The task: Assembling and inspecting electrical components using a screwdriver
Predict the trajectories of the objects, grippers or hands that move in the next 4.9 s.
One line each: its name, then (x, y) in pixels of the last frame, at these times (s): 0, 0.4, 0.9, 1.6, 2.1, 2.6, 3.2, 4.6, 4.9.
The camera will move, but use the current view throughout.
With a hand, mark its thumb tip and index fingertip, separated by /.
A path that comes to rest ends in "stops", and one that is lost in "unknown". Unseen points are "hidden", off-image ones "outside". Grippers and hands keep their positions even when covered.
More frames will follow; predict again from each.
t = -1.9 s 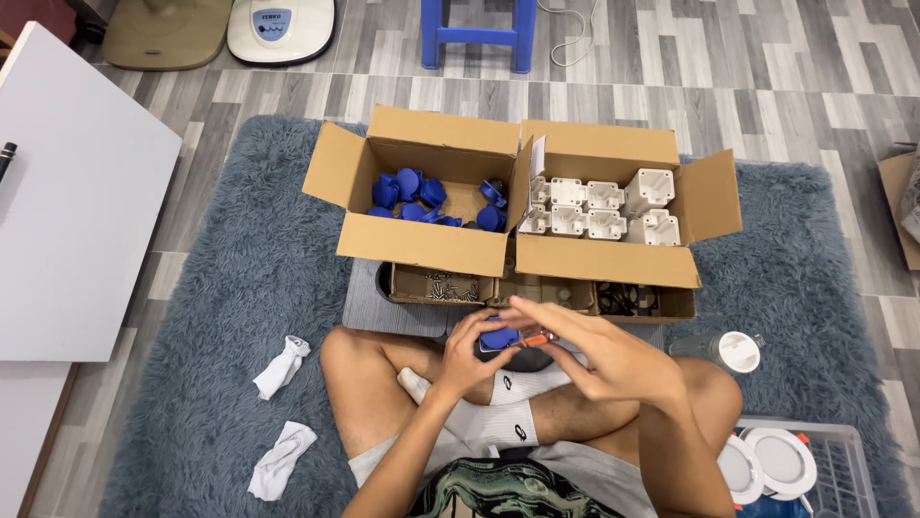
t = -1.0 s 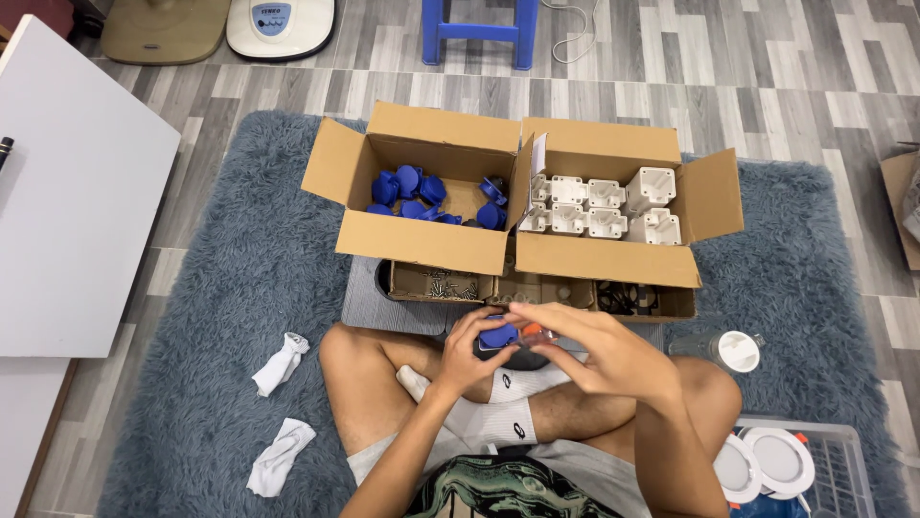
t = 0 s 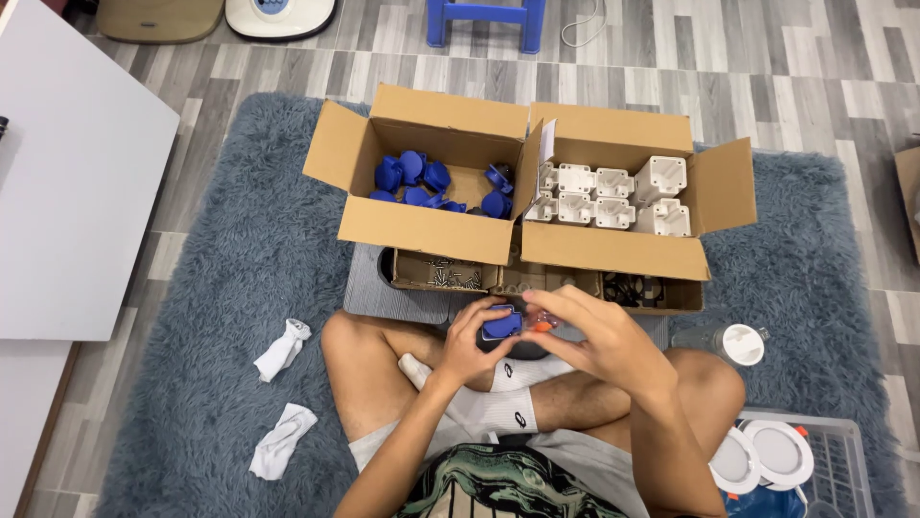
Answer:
orange-handled screwdriver: (539, 321) (561, 334) (525, 284) (560, 284) (574, 304) (580, 310) (578, 313) (408, 296) (418, 290)
small metal screw: hidden hidden hidden (462, 264) (453, 305) (455, 311) (449, 329) hidden hidden
left hand: (519, 338)/(509, 311) (517, 345)/(508, 317) (500, 341)/(492, 305) (474, 314)/(451, 285) (459, 310)/(457, 297) (458, 319)/(451, 312) (463, 340)/(454, 329) (422, 305)/(365, 265) (431, 299)/(378, 258)
right hand: (530, 333)/(521, 293) (548, 338)/(564, 304) (521, 293)/(534, 278) (575, 293)/(608, 275) (614, 306)/(647, 286) (626, 312)/(657, 293) (618, 316)/(654, 284) (486, 335)/(494, 316) (487, 337)/(496, 319)

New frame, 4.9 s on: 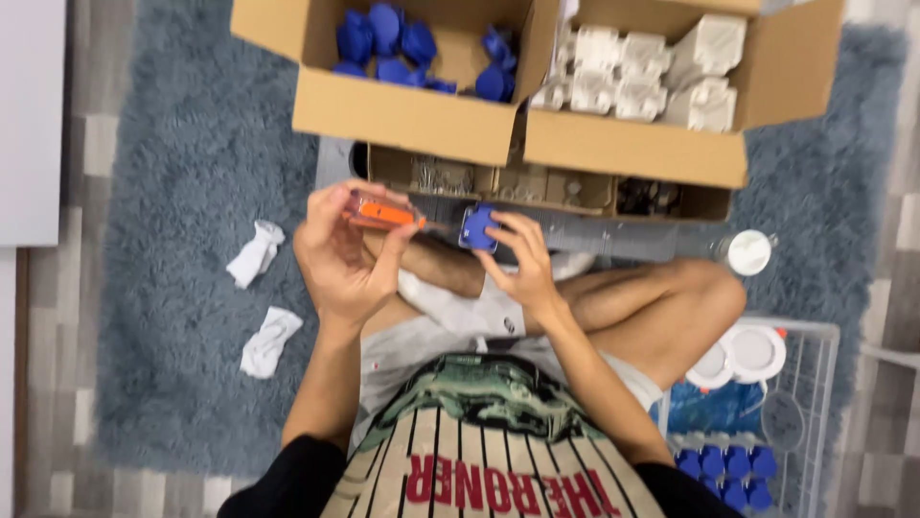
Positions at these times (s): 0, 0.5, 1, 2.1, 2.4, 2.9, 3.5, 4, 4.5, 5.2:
orange-handled screwdriver: (395, 217) (410, 223) (431, 232) (452, 243) (456, 243) (452, 233) (455, 231) (459, 228) (454, 227) (458, 236)
left hand: (412, 223)/(339, 181) (428, 230)/(370, 193) (457, 246)/(424, 209) (472, 258)/(463, 220) (446, 251)/(472, 219) (447, 244)/(462, 206) (451, 241)/(460, 196) (458, 241)/(464, 199) (464, 241)/(457, 199) (456, 241)/(467, 201)

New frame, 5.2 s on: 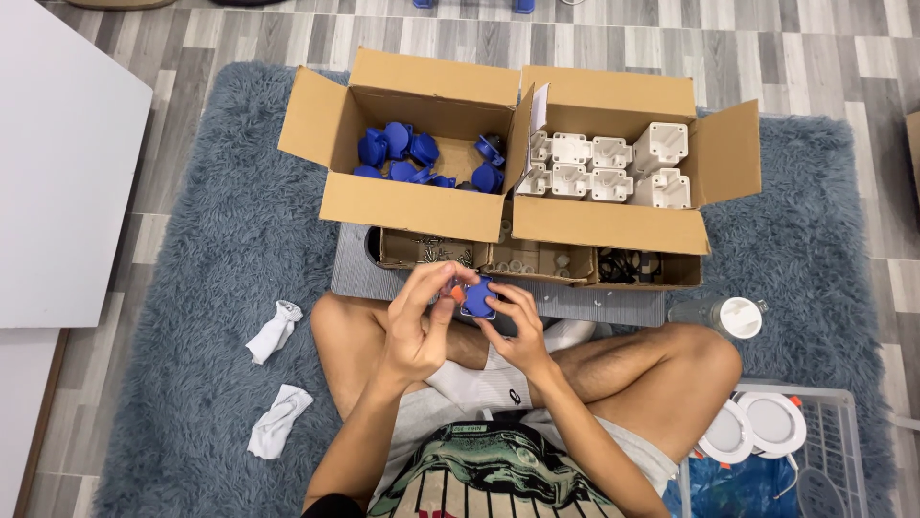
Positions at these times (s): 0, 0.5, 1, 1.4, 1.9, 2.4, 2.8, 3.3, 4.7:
left hand: (453, 298)/(460, 263) (455, 301)/(464, 265) (459, 301)/(471, 270) (460, 304)/(468, 272) (467, 312)/(480, 283) (464, 313)/(478, 283) (464, 305)/(474, 275) (461, 309)/(477, 276) (456, 308)/(472, 277)

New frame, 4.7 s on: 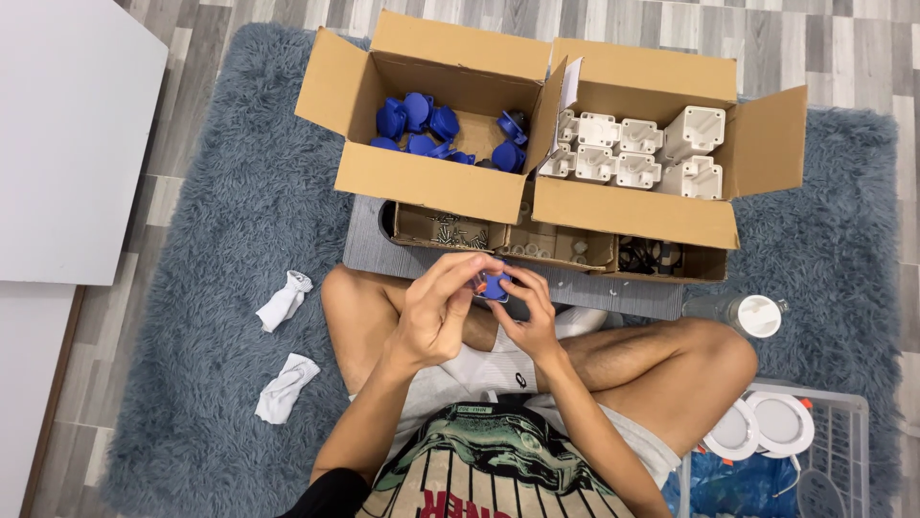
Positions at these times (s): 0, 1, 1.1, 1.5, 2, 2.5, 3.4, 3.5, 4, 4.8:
orange-handled screwdriver: (479, 281) (478, 277) (478, 282) (476, 277) (440, 266) (412, 228) (380, 239) (370, 258) (401, 317) (395, 337)
small metal screw: hidden hidden hidden hidden hidden hidden (456, 227) (470, 244) (515, 297) (521, 296)
left hand: (470, 289)/(489, 258) (470, 284)/(485, 250) (470, 287)/(494, 257) (497, 301)/(487, 249) (456, 267)/(457, 239) (429, 225)/(377, 212) (390, 236)/(307, 233) (378, 250)/(281, 249) (407, 318)/(301, 294) (398, 336)/(284, 322)
right hand: (489, 299)/(500, 281) (489, 295)/(500, 278) (488, 296)/(500, 278) (488, 295)/(497, 276) (490, 295)/(501, 278) (488, 295)/(501, 277) (485, 285)/(493, 263) (486, 289)/(496, 265) (527, 301)/(512, 285) (529, 301)/(533, 295)

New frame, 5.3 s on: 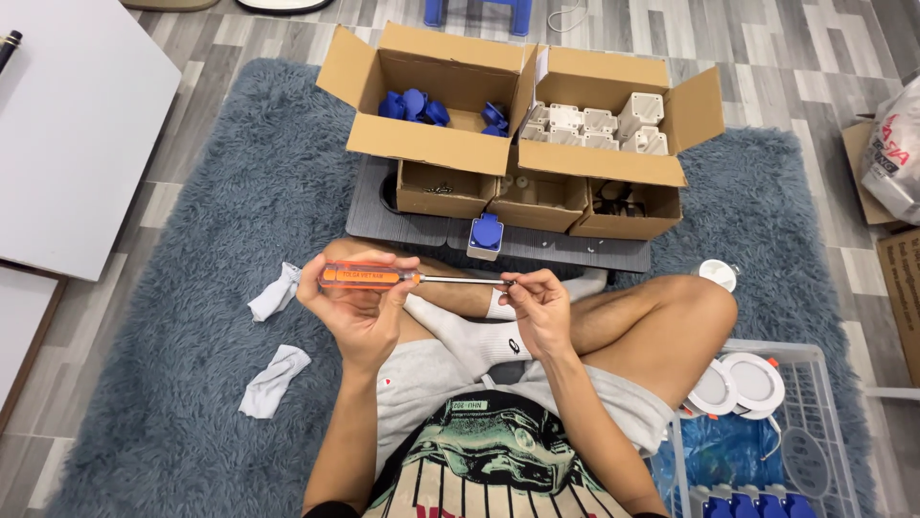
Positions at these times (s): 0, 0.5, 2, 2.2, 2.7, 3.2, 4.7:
orange-handled screwdriver: (407, 278) (411, 272) (404, 207) (411, 202) (426, 195) (440, 183) (487, 176)
white socket with blue cap: (484, 236) (484, 236) (496, 229) stops
small metal screw: (509, 283) (512, 283) (475, 232) (478, 229) hidden hidden hidden
left hand: (407, 279)/(316, 251) (413, 275)/(323, 248) (421, 213)/(351, 166) (428, 209)/(363, 159) (442, 207)/(393, 157) (457, 201)/(416, 146) (498, 186)/(495, 145)
right hand: (516, 286)/(522, 279) (517, 286)/(521, 280) (490, 244)/(495, 217) (491, 243)/(497, 219) (492, 244)/(498, 219) (491, 247)/(500, 221) (485, 242)/(492, 217)

